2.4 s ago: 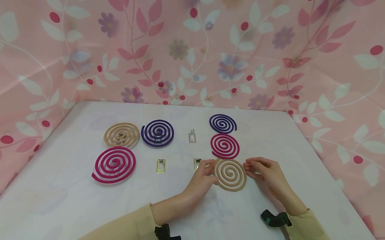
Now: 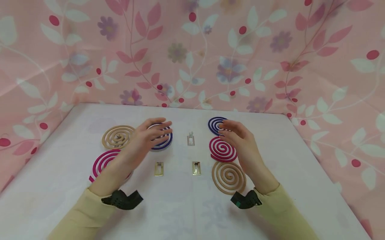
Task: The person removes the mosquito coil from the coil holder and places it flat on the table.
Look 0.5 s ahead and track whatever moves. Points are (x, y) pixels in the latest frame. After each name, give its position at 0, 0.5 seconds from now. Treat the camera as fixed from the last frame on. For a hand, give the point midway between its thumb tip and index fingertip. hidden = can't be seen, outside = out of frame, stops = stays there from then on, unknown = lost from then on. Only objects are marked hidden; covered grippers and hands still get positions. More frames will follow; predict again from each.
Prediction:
left hand: (162, 125) (131, 113)
right hand: (223, 127) (197, 95)

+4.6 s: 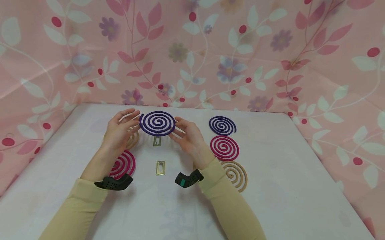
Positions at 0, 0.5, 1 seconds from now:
purple mosquito coil: (158, 123) (163, 119) (165, 117)
right hand: (174, 120) (179, 116) (182, 112)

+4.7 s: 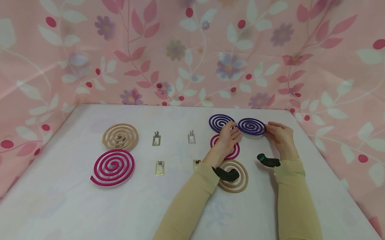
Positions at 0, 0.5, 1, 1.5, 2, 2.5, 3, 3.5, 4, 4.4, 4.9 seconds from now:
left hand: (237, 123) (240, 125) (239, 125) (238, 125) (238, 125) (239, 125) (239, 125) (241, 124) (230, 103) (214, 96) (178, 113)
right hand: (267, 124) (268, 123) (267, 121) (266, 120) (265, 120) (264, 120) (265, 119) (266, 115) (263, 95) (249, 92) (224, 101)

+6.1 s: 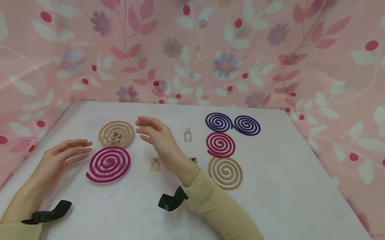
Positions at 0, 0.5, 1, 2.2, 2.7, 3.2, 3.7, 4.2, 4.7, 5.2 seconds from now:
magenta mosquito coil: (109, 164) (109, 164) (109, 164) (107, 163) (108, 163) (116, 155) (150, 152) (183, 154) (200, 148) (223, 142)
left hand: (80, 145) (89, 151) (87, 153) unknown
right hand: (135, 124) (126, 140) (125, 149) (127, 152) (128, 151) (136, 141) (170, 138) (204, 142) (218, 138) (241, 130)

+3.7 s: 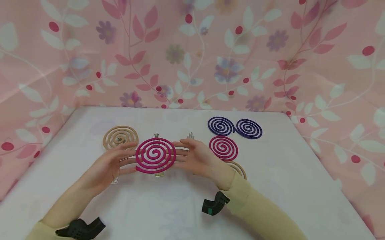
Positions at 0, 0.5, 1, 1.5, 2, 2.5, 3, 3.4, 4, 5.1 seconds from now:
magenta mosquito coil: (155, 155) (188, 158) (204, 151) (227, 145) (245, 139) (249, 143) (252, 147) (253, 148) stops
left hand: (132, 148) (166, 148) (184, 139) (207, 134) (226, 131) (231, 138) (236, 142) (238, 144) (241, 145) (240, 142)
right hand: (174, 141) (207, 146) (222, 141) (244, 133) (259, 131) (263, 134) (264, 136) (267, 137) stops

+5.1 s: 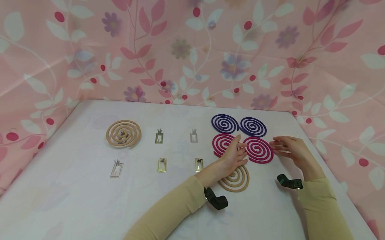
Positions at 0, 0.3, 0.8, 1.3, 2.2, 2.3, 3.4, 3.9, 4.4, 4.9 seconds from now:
left hand: (244, 141) (244, 141) (243, 133) (240, 128) (171, 141) (157, 135) (98, 120) (95, 123) (100, 125) (101, 124)
right hand: (275, 136) (275, 136) (275, 128) (272, 122) (225, 134) (217, 133) (153, 115) (148, 120) (142, 133) (140, 134)

